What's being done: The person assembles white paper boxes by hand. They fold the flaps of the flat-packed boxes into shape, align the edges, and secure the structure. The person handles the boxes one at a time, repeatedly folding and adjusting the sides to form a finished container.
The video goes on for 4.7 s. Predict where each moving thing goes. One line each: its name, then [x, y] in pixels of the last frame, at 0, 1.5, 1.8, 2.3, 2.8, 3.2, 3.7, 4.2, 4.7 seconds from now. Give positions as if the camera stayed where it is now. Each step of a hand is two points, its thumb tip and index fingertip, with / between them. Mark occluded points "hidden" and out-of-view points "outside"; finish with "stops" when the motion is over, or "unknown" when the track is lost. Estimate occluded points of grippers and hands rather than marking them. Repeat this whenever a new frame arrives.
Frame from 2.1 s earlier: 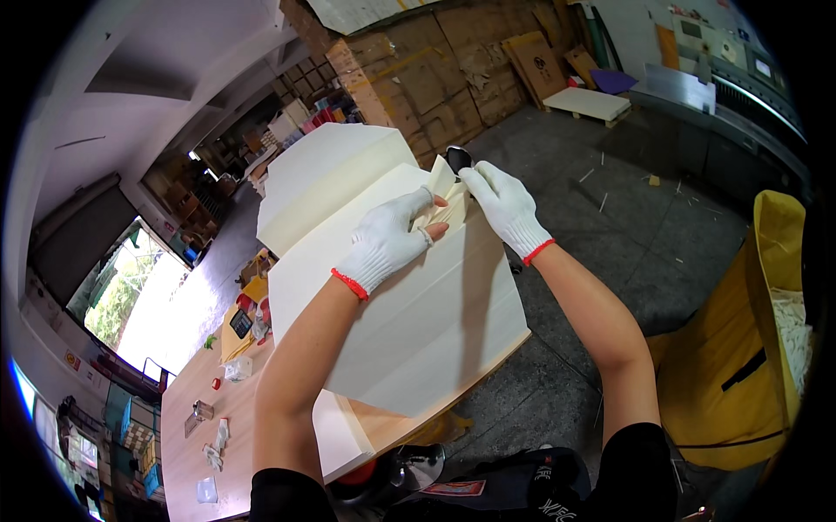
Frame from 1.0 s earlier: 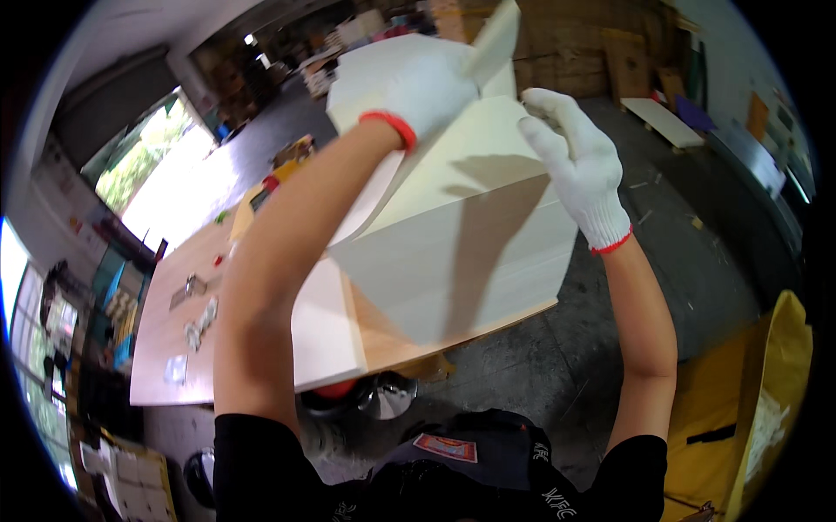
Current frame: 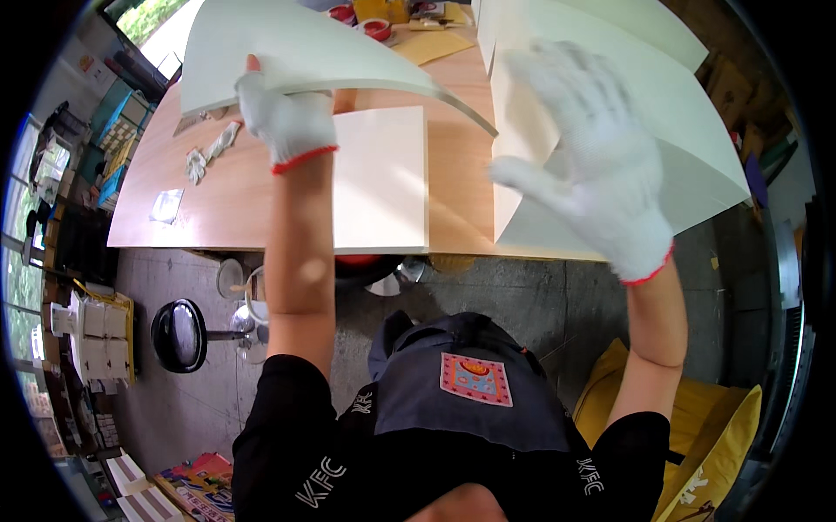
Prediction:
sheaf of white paper sheets: [307, 47] [379, 167] [378, 171] [380, 177] [379, 177] [381, 178] [388, 197] stops
sheaf of white paper sheets: [640, 111] [640, 111] [640, 111] [640, 111] [640, 111] [640, 111] [640, 111] [598, 76] [569, 47]
left hand: [251, 64]/[264, 47] [321, 251]/[323, 233] [321, 249]/[318, 237] [318, 248]/[316, 241] [315, 246]/[314, 241] [315, 250]/[316, 244] [344, 152]/[348, 139] [676, 111]/[683, 106] [706, 139]/[712, 138]
right hand: [504, 156]/[516, 57] [431, 252]/[428, 208] [435, 248]/[420, 218] [434, 249]/[419, 225] [435, 249]/[419, 225] [435, 253]/[421, 231] [480, 258]/[479, 212] [732, 168]/[727, 181] [751, 148]/[729, 159]

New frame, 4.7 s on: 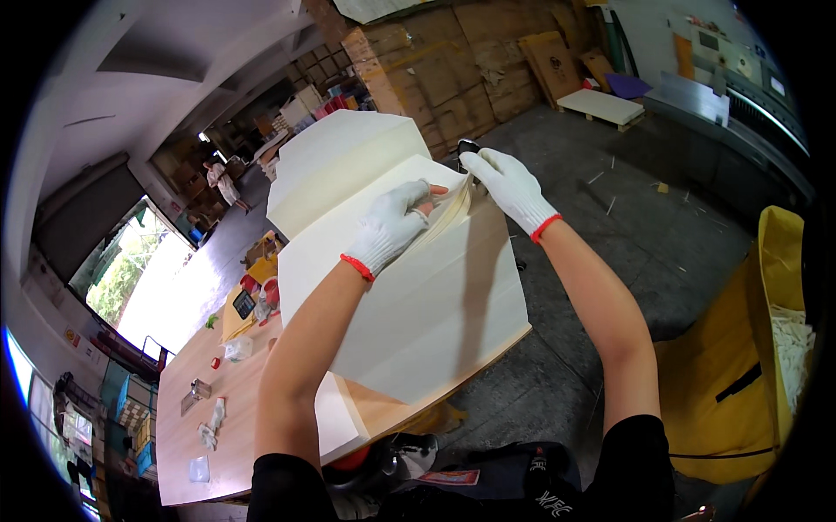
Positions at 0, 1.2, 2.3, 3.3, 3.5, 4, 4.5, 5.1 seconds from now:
left hand: [426, 211]/[440, 195] [448, 221]/[444, 197] [444, 213]/[443, 206] [450, 218]/[445, 203] [448, 216]/[443, 200] [444, 215]/[442, 202] [440, 207]/[446, 196] [431, 202]/[445, 190]
right hand: [466, 153]/[478, 179] [470, 161]/[481, 182] [472, 160]/[483, 182] [471, 162]/[482, 183] [470, 163]/[483, 183] [469, 161]/[480, 181] [469, 163]/[480, 183] [478, 197]/[506, 200]

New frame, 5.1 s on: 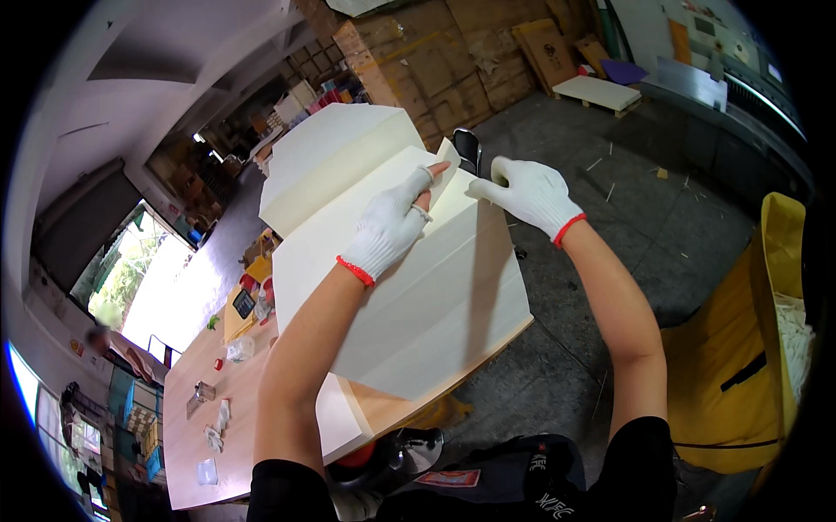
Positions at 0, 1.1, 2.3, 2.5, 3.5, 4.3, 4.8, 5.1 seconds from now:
sheaf of white paper sheets: [346, 224] [348, 222] [361, 222] [332, 224] [219, 337] [300, 372] [321, 390] [320, 394]
left hand: [426, 195]/[440, 182] [443, 205]/[446, 188] [409, 226]/[418, 193] [345, 174]/[335, 168] [181, 368]/[182, 356] [274, 440]/[268, 425] [307, 458]/[299, 442] [314, 467]/[306, 453]
right hand: [476, 189]/[504, 191] [470, 152]/[482, 176] [488, 151]/[498, 151] [401, 214]/[407, 183] [306, 378]/[271, 332] [324, 381]/[326, 368] [339, 401]/[354, 372] [373, 430]/[357, 403]

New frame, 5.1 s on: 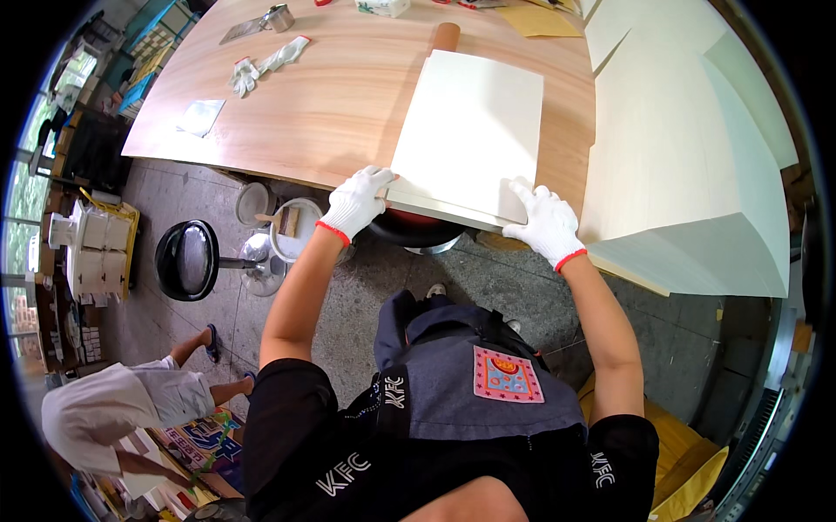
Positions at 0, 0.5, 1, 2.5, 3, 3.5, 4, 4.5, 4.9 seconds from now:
sheaf of white paper sheets: [470, 130] [467, 138] [467, 139] [456, 164] stops
sheaf of white paper sheets: [699, 138] [699, 138] [699, 138] [699, 138] [711, 139] [693, 103] stops
left hand: [388, 204]/[393, 178] [385, 204]/[384, 189] [384, 203]/[380, 189] [526, 122]/[549, 93] [765, 214]/[770, 214] [774, 240]/[773, 237] [771, 259]/[777, 238] [773, 260]/[775, 247] [781, 254]/[786, 245]
right hand: [509, 230]/[516, 187] [512, 234]/[512, 209] [512, 233]/[509, 214] [658, 267]/[677, 249] [780, 259]/[779, 269] [795, 261]/[777, 255] stops

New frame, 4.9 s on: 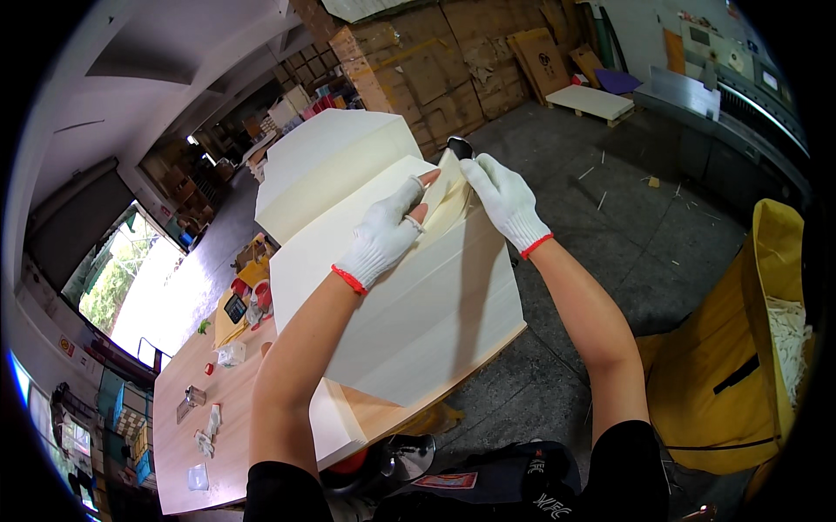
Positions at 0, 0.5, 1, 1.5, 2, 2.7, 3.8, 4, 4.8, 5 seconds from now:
left hand: [431, 209]/[436, 186] [440, 219]/[443, 200] [439, 221]/[436, 206] [439, 218]/[438, 204] [438, 211]/[437, 195] [441, 220]/[438, 202] [425, 207]/[441, 193] [428, 208]/[444, 199] [434, 208]/[441, 198] [443, 220]/[441, 204]
right hand: [468, 161]/[477, 182] [469, 163]/[477, 180] [470, 163]/[475, 178] [470, 163]/[476, 178] [469, 164]/[475, 178] [468, 163]/[477, 181] [468, 186]/[487, 182] [465, 166]/[478, 183] stops

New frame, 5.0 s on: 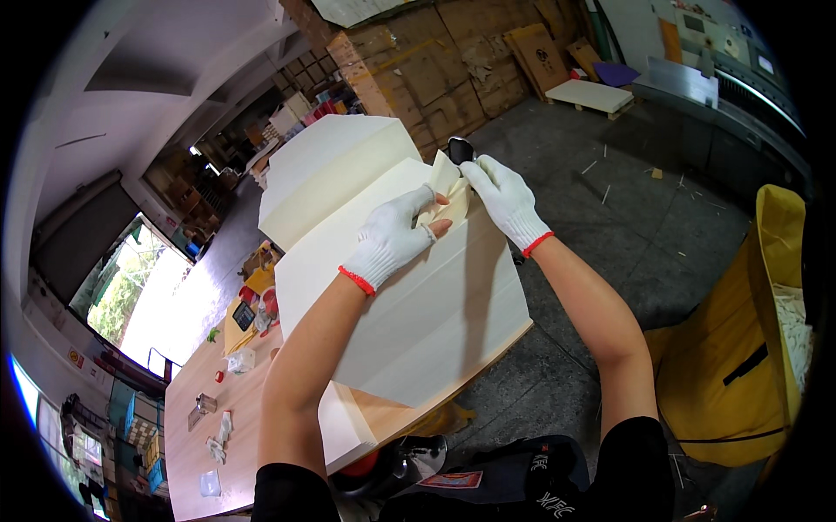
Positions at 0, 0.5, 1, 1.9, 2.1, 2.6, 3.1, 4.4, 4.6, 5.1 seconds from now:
sheaf of white paper sheets: [349, 235] [351, 233] [295, 234] [193, 365] [198, 385] [283, 376] [318, 408] stops
left hand: [442, 221]/[439, 205] [433, 231]/[447, 197] [274, 171]/[271, 167] [180, 382]/[181, 366] [208, 401]/[202, 380] [276, 438]/[267, 427] [314, 467]/[308, 457] [316, 476]/[312, 470] stops
right hand: [467, 163]/[478, 184] [475, 161]/[484, 176] [331, 297]/[339, 252] [290, 391]/[253, 356] [283, 391]/[252, 370] [324, 377]/[323, 360] [354, 402]/[364, 376] [386, 436]/[364, 429] [388, 436]/[366, 428] [378, 447]/[358, 432]

